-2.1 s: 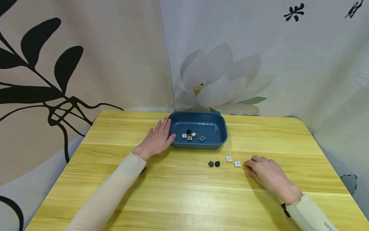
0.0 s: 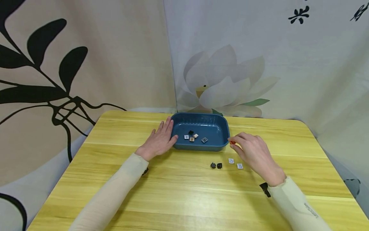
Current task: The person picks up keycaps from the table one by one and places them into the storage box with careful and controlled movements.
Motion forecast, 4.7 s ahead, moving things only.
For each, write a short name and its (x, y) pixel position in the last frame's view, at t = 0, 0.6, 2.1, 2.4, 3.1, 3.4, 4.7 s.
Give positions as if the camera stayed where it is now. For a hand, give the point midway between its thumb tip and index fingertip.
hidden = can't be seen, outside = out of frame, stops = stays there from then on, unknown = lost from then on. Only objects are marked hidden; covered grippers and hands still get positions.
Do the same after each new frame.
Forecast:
red keycap: (233, 142) (215, 133) hidden hidden (203, 135) stops
right hand: (227, 144) (208, 134) (197, 134) (197, 131) (214, 128) (221, 134) (229, 162)

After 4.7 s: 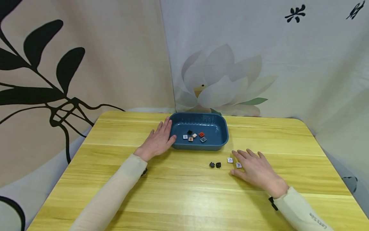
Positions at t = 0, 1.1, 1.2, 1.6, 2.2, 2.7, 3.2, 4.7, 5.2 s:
white keycap: (239, 165) (238, 165) (238, 165) (238, 165) (239, 161) (234, 148) (225, 138) hidden hidden
right hand: (228, 161) (233, 166) (233, 166) (233, 166) (234, 161) (228, 148) (219, 139) (205, 133) (203, 135)

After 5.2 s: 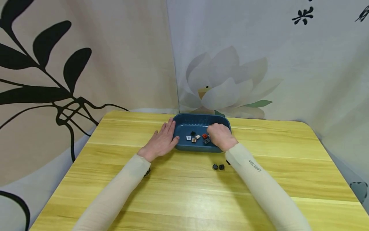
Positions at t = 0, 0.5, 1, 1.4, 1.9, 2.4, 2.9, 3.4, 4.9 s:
white keycap: (234, 162) (234, 162) (234, 162) (234, 162) (234, 162) (234, 164) (234, 166) (235, 168) (235, 149)
right hand: (206, 136) (206, 128) (220, 136) (228, 148) (229, 158) (226, 165) (228, 167) (230, 168) (228, 149)

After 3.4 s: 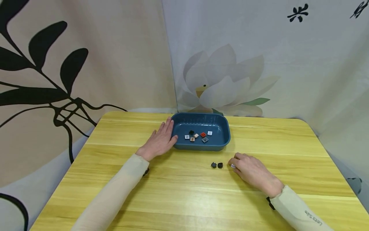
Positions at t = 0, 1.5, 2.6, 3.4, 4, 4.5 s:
white keycap: (233, 166) (232, 147) (215, 134) hidden hidden (212, 138)
right hand: (228, 167) (226, 147) (209, 136) (206, 136) (205, 137) (209, 136)

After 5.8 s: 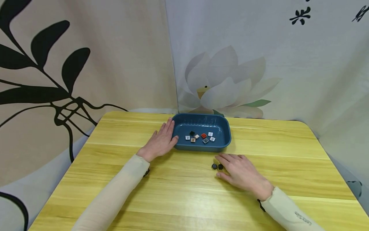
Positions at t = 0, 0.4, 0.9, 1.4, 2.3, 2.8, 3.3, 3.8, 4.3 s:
black keycap: (221, 167) (221, 167) (219, 168) (221, 167) (216, 147) (210, 141) (203, 136) stops
right hand: (213, 165) (213, 167) (214, 170) (217, 168) (210, 149) (204, 143) (197, 137) stops

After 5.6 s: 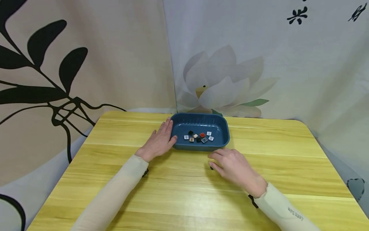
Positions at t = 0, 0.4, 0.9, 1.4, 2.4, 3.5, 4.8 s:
dark gray keycap: (212, 168) (212, 168) hidden hidden (218, 160) (218, 134) hidden
right hand: (206, 161) (204, 170) (205, 172) (211, 173) (214, 161) (212, 136) (210, 134)

